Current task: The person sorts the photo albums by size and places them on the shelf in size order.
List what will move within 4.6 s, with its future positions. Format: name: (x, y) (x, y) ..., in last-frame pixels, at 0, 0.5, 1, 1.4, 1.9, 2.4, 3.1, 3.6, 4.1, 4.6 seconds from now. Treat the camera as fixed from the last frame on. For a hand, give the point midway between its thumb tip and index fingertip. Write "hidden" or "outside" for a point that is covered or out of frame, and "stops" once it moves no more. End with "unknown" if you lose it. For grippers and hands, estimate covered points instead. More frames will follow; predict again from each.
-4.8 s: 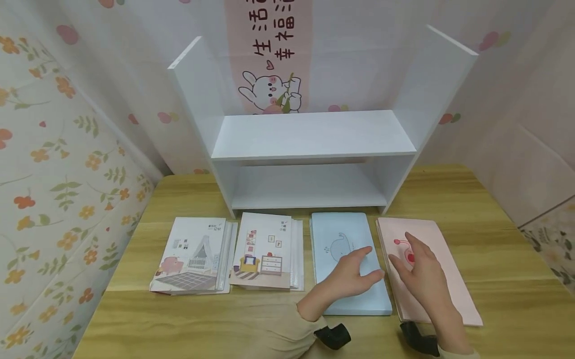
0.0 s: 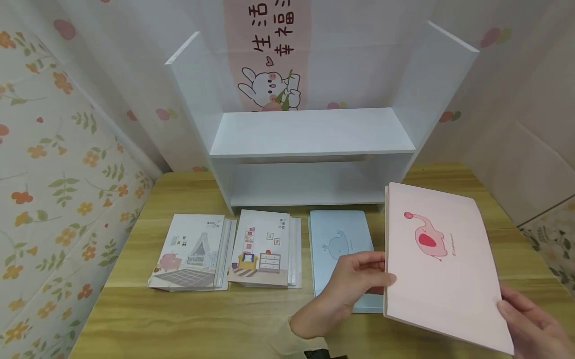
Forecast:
pink elephant photo album: (442, 261) (428, 253) (406, 243) (391, 234) (366, 225) (332, 209) (289, 187) (264, 175) (256, 166) (254, 158)
left hand: (399, 269) (382, 260) (359, 251) (343, 246) (318, 238) (287, 226) (246, 210) (221, 194) (212, 180) (208, 177)

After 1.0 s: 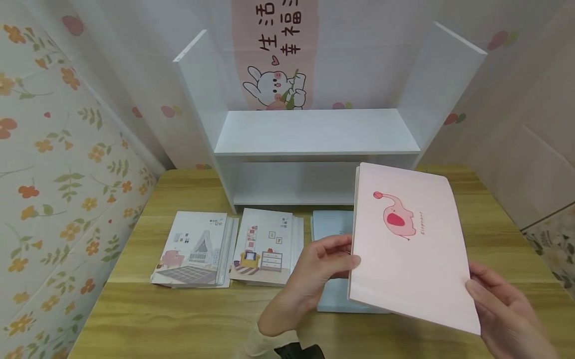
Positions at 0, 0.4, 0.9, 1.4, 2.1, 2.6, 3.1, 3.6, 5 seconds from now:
pink elephant photo album: (410, 243) (394, 235) (370, 225) (337, 208) (294, 185) (269, 173) (262, 164) (260, 156) (258, 137)
left hand: (363, 251) (346, 246) (322, 237) (291, 225) (250, 208) (225, 192) (217, 178) (213, 174) (219, 165)

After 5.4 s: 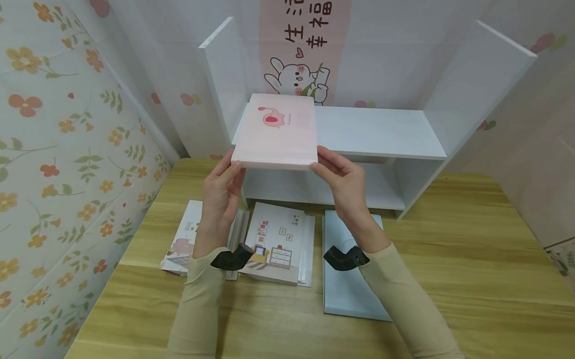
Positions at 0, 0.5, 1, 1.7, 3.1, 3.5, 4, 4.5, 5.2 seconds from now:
left hand: (240, 154) (240, 153) (240, 155) (246, 169) (294, 213) (315, 236) (326, 256) (328, 266) (326, 265)
right hand: (318, 156) (318, 156) (319, 158) (328, 170) (346, 212) (354, 228) (368, 247) (382, 263) (393, 267)

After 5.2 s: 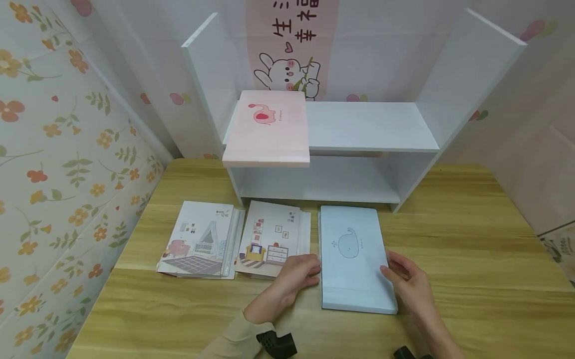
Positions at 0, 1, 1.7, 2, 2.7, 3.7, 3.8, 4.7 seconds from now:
blue whale photo album: (354, 256) (356, 259) (362, 264) (365, 266) (368, 266) (374, 263) (375, 264) (390, 258)
left hand: (322, 261) (324, 261) (330, 270) (332, 271) (333, 271) (335, 264) (336, 263) (343, 256)
right hand: (389, 261) (392, 265) (394, 269) (397, 271) (401, 273) (418, 275) (420, 275) (442, 270)

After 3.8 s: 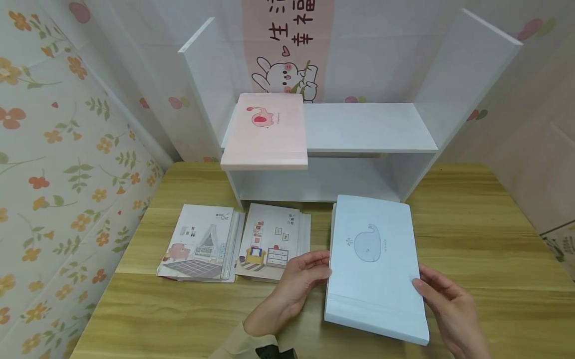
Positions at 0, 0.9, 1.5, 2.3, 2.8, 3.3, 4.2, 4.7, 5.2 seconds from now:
blue whale photo album: (375, 264) (389, 258) (396, 252) (405, 244) (407, 236) (402, 215) (389, 185) (386, 177) (386, 166)
left hand: (336, 264) (342, 257) (346, 252) (351, 244) (351, 237) (347, 219) (341, 188) (339, 182) (338, 183)
right hand: (420, 275) (442, 269) (455, 264) (468, 254) (472, 243) (465, 224) (446, 190) (441, 182) (446, 179)

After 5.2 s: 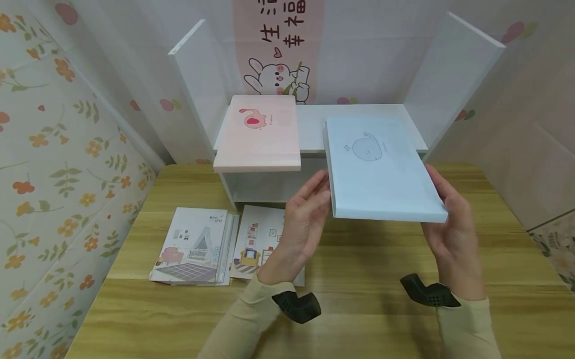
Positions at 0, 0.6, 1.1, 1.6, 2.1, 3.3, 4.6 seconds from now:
blue whale photo album: (378, 166) (378, 158) (376, 152) (376, 146) (375, 140) (374, 132) (374, 133)
left hand: (331, 183) (336, 184) (340, 179) (338, 171) (338, 167) (342, 163) (338, 166)
right hand: (436, 177) (431, 183) (432, 178) (429, 173) (425, 170) (423, 160) (421, 171)

